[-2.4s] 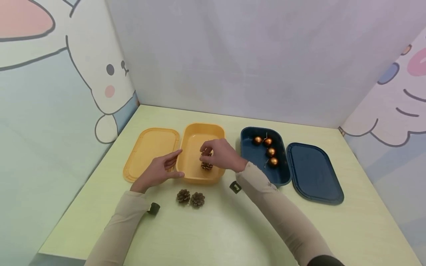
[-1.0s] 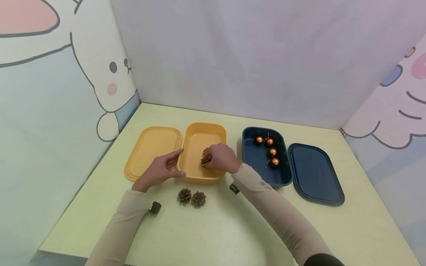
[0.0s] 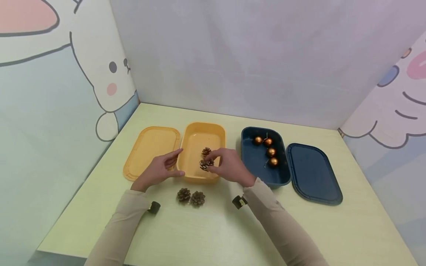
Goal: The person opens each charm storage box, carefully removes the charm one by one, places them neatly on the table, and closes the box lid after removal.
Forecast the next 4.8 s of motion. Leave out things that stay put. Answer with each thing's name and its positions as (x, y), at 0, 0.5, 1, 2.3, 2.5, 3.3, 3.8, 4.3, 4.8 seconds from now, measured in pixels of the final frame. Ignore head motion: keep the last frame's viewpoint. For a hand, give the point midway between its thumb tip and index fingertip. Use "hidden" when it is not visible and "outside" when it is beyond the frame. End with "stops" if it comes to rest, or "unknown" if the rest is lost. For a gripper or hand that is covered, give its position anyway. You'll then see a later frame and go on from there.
white-tipped pine cone: (206, 164) (209, 166) (212, 167) (217, 191) (217, 194) (213, 196) stops
right hand: (205, 166) (209, 165) (212, 168) (217, 193) (216, 197) (213, 200) (212, 200) (213, 198) (216, 192)

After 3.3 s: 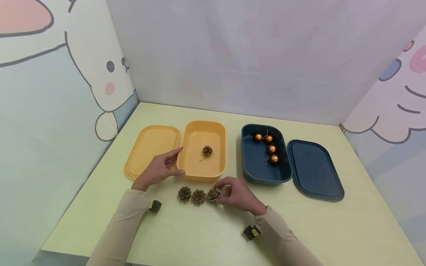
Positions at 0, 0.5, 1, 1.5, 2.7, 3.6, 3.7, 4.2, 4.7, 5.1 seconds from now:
right hand: (214, 199) (213, 200) (214, 198) (217, 192) (203, 138) (206, 151) (206, 152) (205, 151) (201, 150) (200, 150)

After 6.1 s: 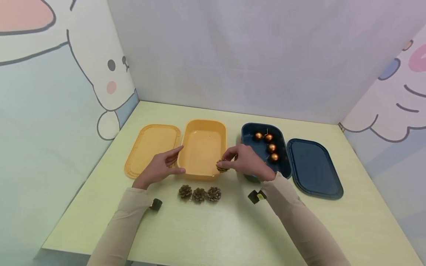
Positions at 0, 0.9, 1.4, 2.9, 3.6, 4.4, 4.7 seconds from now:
small brown pine cone: (222, 166) (230, 188) (228, 194) stops
left hand: (183, 160) (183, 159) (182, 159) (183, 158) (204, 144) (249, 158) (250, 161)
right hand: (219, 167) (228, 191) (227, 197) (228, 194) (235, 179) (256, 125) (257, 133)

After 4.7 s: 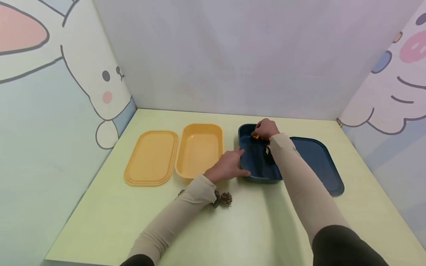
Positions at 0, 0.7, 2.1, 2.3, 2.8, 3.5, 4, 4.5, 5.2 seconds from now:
copper ball ornament: (256, 136) (256, 137) (255, 141) (256, 144) (255, 163) (249, 186) (243, 193) (241, 196) (240, 196)
right hand: (254, 133) (256, 137) (255, 141) (258, 145) (255, 166) (250, 191) (244, 198) (241, 201) (241, 201)

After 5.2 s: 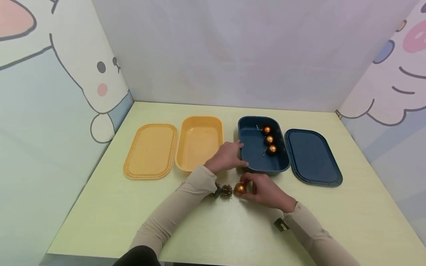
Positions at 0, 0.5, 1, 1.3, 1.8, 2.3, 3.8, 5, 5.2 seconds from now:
copper ball ornament: (272, 149) (272, 149) (272, 149) (272, 149) (272, 149) (273, 149) (274, 147) (267, 176) (264, 184)
right hand: (241, 194) (246, 190) (257, 173) (263, 150) (268, 143) (271, 149) (275, 148) (267, 181) (264, 188)

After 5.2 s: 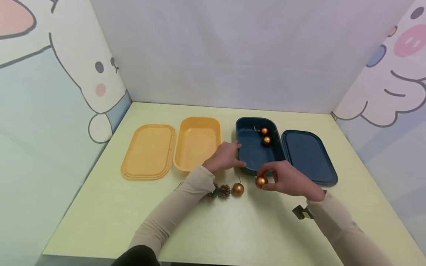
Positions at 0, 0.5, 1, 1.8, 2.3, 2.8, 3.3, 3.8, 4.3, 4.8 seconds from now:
copper ball ornament: (261, 182) (256, 185) (253, 188) (250, 188) stops
right hand: (260, 186) (257, 190) (252, 193) (251, 192) (252, 192) (255, 189) (260, 181) (266, 156) (264, 138) (264, 135)

